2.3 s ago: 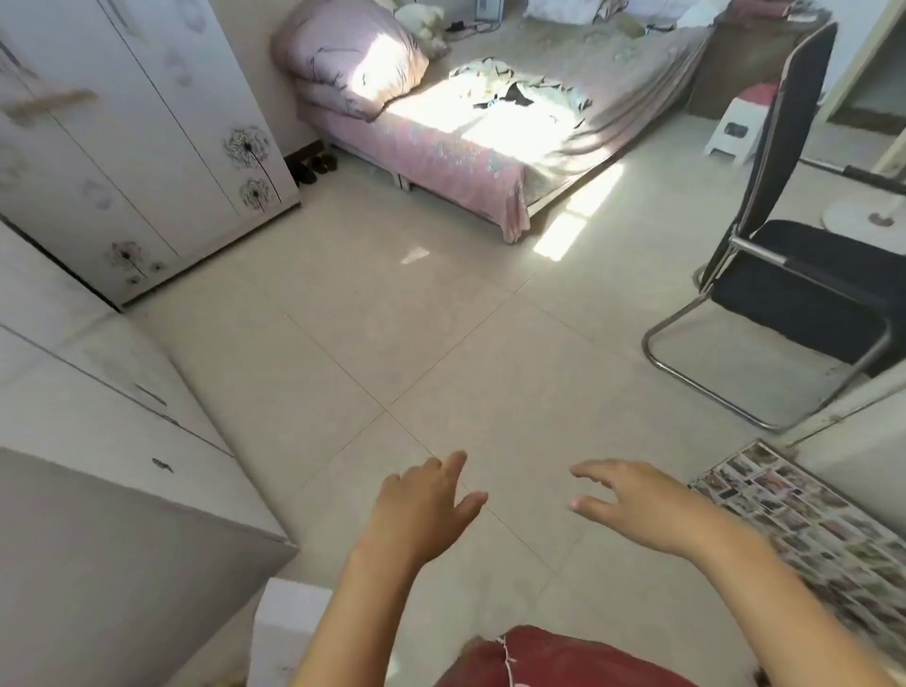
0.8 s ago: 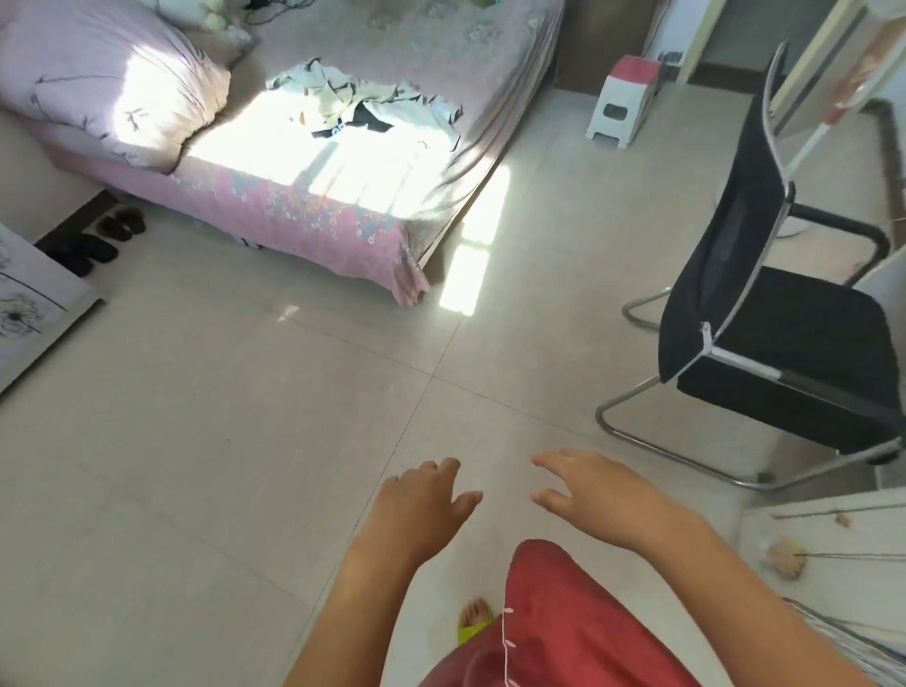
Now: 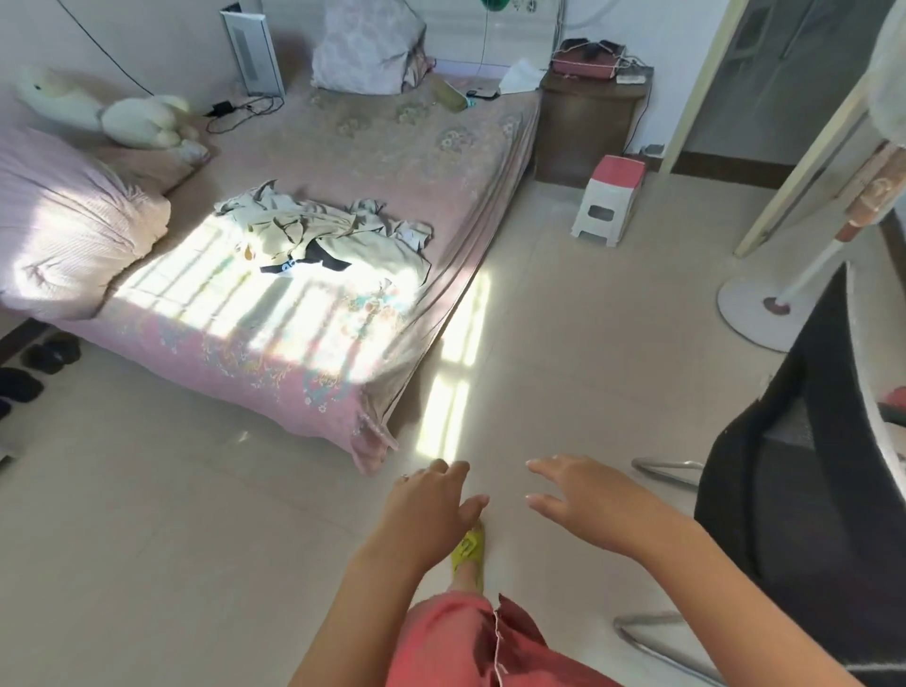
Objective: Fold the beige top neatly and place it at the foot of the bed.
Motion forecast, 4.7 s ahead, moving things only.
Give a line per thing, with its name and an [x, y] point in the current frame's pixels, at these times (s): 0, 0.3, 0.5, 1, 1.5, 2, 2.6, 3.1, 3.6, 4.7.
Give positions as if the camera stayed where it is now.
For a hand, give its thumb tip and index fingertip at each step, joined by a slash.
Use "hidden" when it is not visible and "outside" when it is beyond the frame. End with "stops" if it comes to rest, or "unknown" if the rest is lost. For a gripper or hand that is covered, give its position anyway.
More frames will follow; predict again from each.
left hand: [489, 480]/[470, 453] [475, 336]/[464, 326] [493, 279]/[485, 274] [549, 199]/[538, 201] [556, 127]/[545, 133] [540, 90]/[529, 98] [512, 74]/[499, 85] [445, 98]/[436, 109] [405, 180]/[385, 183] [409, 211]/[391, 215]
right hand: [523, 484]/[521, 449] [512, 351]/[514, 333] [529, 296]/[533, 286] [579, 201]/[577, 200] [576, 127]/[573, 132] [563, 87]/[557, 93] [524, 68]/[509, 73] [454, 83]/[441, 91] [408, 156]/[396, 161] [338, 211]/[337, 223]

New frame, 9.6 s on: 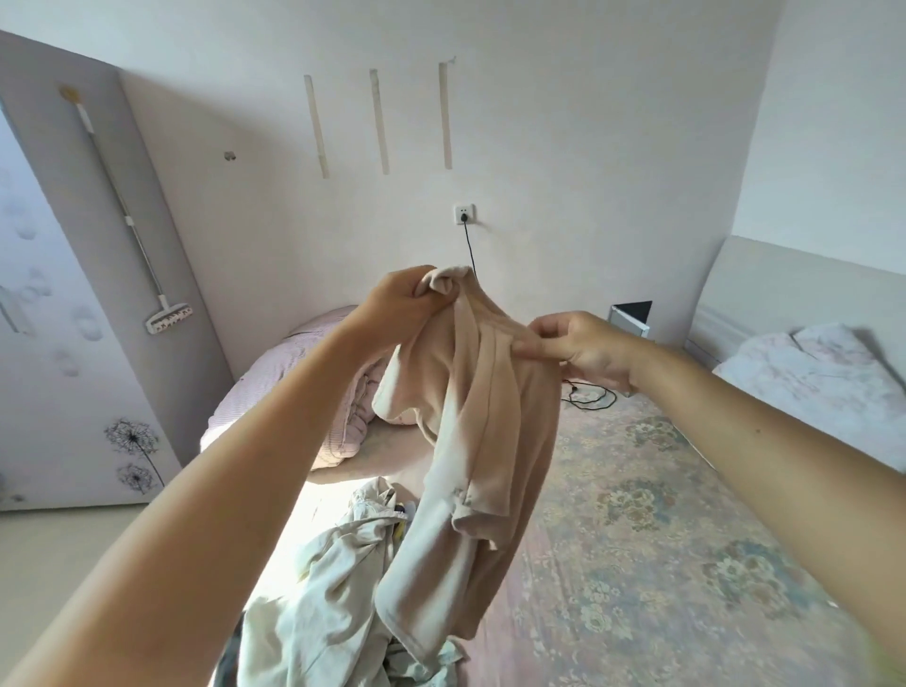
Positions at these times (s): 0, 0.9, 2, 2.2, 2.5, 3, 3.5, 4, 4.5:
beige short-sleeved top: [467, 446] [471, 422] [518, 426] [533, 454] [560, 466] [578, 475] [577, 539] outside [591, 674]
left hand: [449, 288]/[451, 302] [467, 250]/[480, 246] [414, 299]/[408, 295] [431, 325]/[419, 324] [448, 357]/[439, 352] [489, 435]/[487, 434] [504, 593]/[506, 580] outside [504, 648]/[502, 628]
right hand: [515, 353]/[515, 355] [506, 337]/[502, 368] [652, 303]/[655, 303] [677, 342]/[674, 329] [698, 388]/[709, 387] [673, 446]/[669, 439] [695, 569]/[680, 563] outside [641, 626]/[635, 611]

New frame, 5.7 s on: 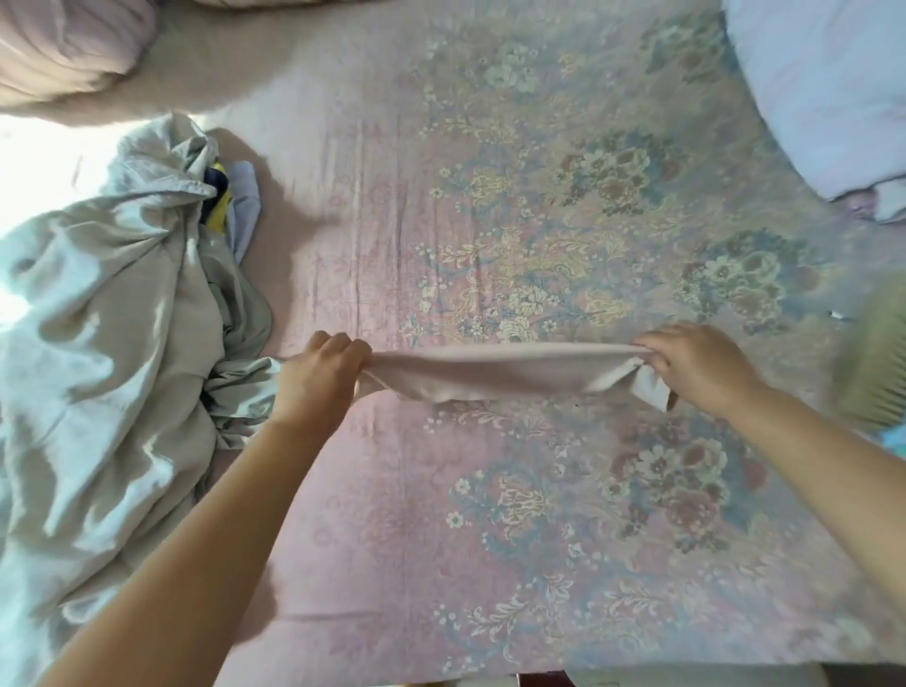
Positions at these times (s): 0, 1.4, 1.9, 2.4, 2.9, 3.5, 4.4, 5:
beige short-sleeved top: [507, 371] [491, 429] [487, 428] [517, 425] [514, 426] [519, 425] [542, 439] [812, 425]
left hand: [336, 389]/[347, 377] [411, 463]/[408, 474] [383, 458]/[362, 470] [460, 430]/[455, 405] [451, 461]/[450, 436] [503, 423]/[486, 388] [548, 393]/[580, 396] [742, 385]/[799, 379]
right hand: [649, 363]/[633, 352] [576, 456]/[592, 469] [591, 459]/[599, 460] [573, 456]/[580, 430] [571, 413]/[572, 412] [570, 421]/[560, 413] [554, 459]/[564, 462] [848, 489]/[871, 465]

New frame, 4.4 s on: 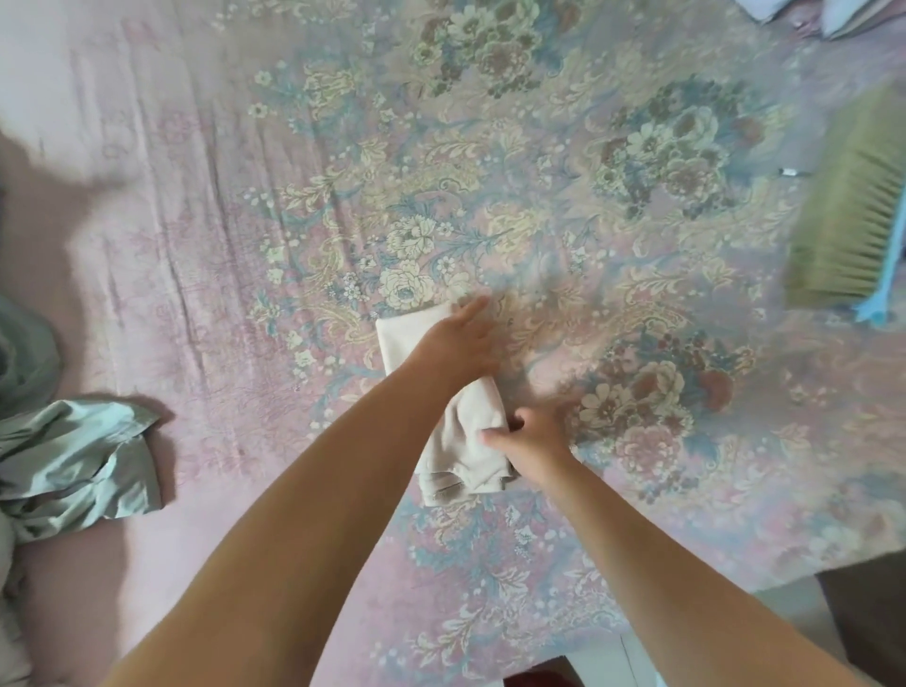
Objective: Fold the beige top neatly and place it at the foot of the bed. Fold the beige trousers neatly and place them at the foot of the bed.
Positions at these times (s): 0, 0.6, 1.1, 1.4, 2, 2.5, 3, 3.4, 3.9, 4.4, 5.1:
beige short-sleeved top: [460, 414] [755, 328] [723, 375] [723, 356] stops
light beige trousers: outside outside outside outside outside outside outside outside [17, 379] [202, 455] [249, 414]
left hand: [457, 354]/[500, 346] [691, 290]/[760, 266] [652, 391]/[693, 369] [581, 391]/[615, 344] [259, 612]/[174, 559] [156, 636]/[117, 577] outside outside outside [219, 479]/[186, 409] [289, 457]/[241, 406]
right hand: [480, 435]/[493, 434] [833, 395]/[860, 361] [727, 463]/[751, 405] [675, 459]/[691, 400] [245, 516]/[212, 478] outside outside outside [244, 488]/[264, 464] [369, 414]/[355, 342] [213, 229]/[210, 269]

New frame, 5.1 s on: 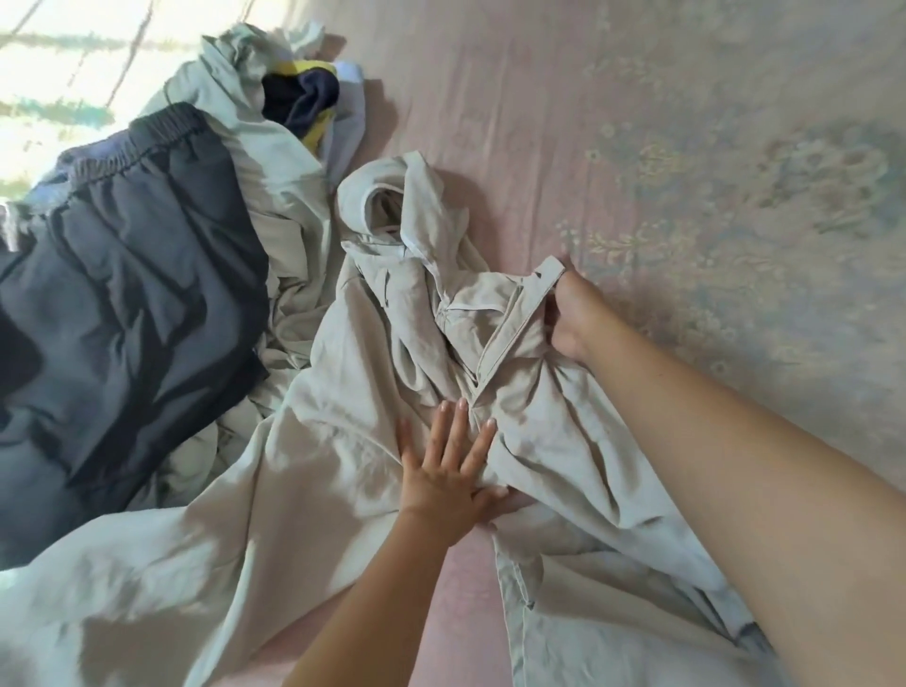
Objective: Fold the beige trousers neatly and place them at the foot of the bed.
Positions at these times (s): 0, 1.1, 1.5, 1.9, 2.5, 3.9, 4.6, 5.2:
light beige trousers: [425, 404] [528, 426] [531, 429] [535, 410] outside hidden hidden [689, 420]
left hand: [508, 482]/[491, 415] [469, 218]/[439, 213] [443, 215]/[436, 223] outside unknown
right hand: [545, 249]/[522, 281] [746, 410]/[767, 397] [712, 384]/[711, 369] outside unknown

